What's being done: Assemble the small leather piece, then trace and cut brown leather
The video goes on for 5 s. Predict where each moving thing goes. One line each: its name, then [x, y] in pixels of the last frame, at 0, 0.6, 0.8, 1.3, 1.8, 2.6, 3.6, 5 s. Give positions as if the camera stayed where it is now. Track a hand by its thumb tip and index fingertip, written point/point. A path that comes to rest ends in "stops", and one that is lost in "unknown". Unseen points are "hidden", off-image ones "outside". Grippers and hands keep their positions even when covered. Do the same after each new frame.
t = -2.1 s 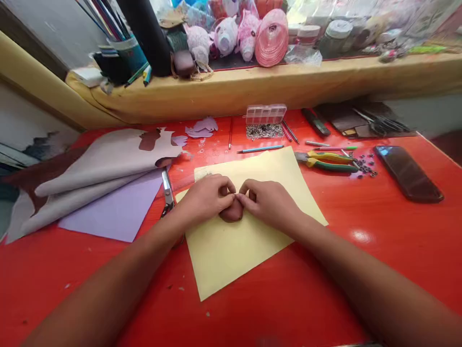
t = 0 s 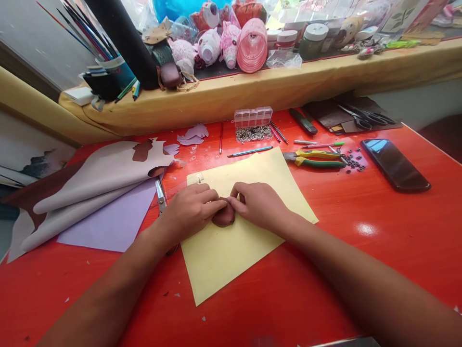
green and yellow pliers: [314, 159] [314, 159] [314, 159] [314, 159] [314, 159] [314, 159] [314, 159] [319, 173]
left hand: [218, 202]/[224, 206] [220, 203]/[225, 208] [222, 204]/[226, 206] [222, 205]/[224, 209] [221, 205]/[225, 209] [220, 204]/[224, 209] [230, 199]/[232, 202] [306, 162]/[317, 169]

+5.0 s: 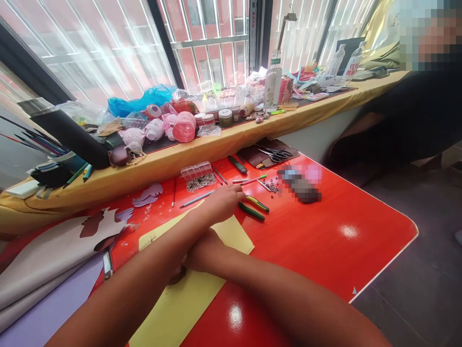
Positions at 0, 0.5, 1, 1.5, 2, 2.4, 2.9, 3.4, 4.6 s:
thin metal punch rod: [124, 288] [124, 288] [113, 288] [103, 288] [104, 272] [130, 263] [150, 258] [140, 257] [157, 260]
left hand: [236, 199]/[247, 202] [174, 197]/[174, 192] [133, 274]/[138, 270] [134, 282]/[125, 288] [132, 270]/[133, 272] [150, 260]/[157, 254] [161, 254]/[168, 253] [155, 250]/[165, 249] [163, 259]/[172, 258]

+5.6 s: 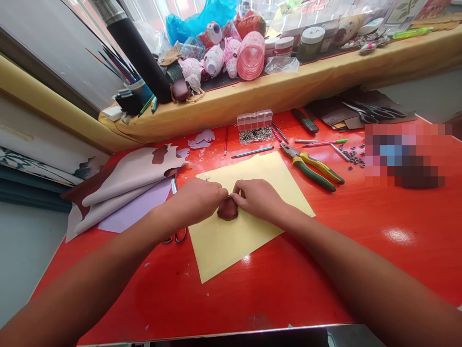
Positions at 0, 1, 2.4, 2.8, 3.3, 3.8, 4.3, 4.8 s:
small brown leather piece: [228, 209] [227, 208] [230, 209] [212, 206] [208, 201] [209, 201] [210, 201] [206, 198]

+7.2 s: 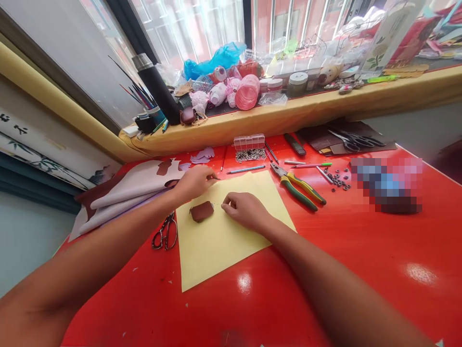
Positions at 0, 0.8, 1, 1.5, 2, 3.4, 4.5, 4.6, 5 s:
small brown leather piece: [201, 211] [201, 211] [203, 211] [200, 215] [199, 217] [195, 214] [204, 220] stops
left hand: [215, 180]/[216, 181] [207, 191]/[205, 191] [204, 206]/[205, 203] [202, 206]/[202, 207] [202, 208]/[201, 210] [201, 203]/[201, 208] [209, 213]/[210, 217] [209, 212]/[210, 217] [209, 213]/[208, 212]
right hand: [225, 205]/[225, 209] [224, 205]/[225, 209] [224, 205]/[225, 209] [223, 205]/[225, 209] [223, 205]/[225, 210] [216, 211]/[216, 209] [212, 210]/[215, 214] stops

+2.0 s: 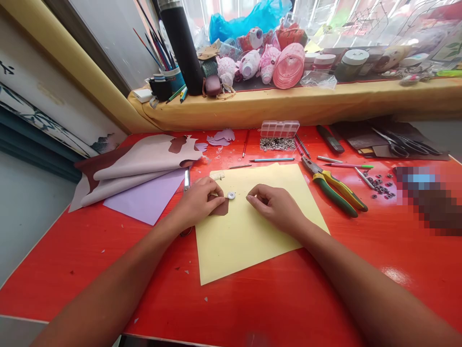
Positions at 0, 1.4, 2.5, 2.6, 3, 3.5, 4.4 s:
small brown leather piece: [219, 206] [224, 205] [233, 212] stops
left hand: [223, 197]/[221, 199] [233, 193]/[229, 198] [240, 205]/[236, 209] [240, 204]/[236, 209] [240, 205]/[235, 203] stops

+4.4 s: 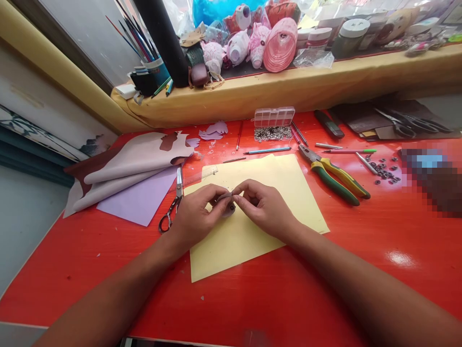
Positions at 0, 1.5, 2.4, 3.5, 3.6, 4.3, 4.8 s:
right hand: [236, 197]/[235, 198] [236, 200]/[235, 198] [236, 203]/[237, 203] [250, 174]/[252, 188] [246, 180]/[246, 184] [238, 191]/[242, 199] [241, 188]/[241, 195]

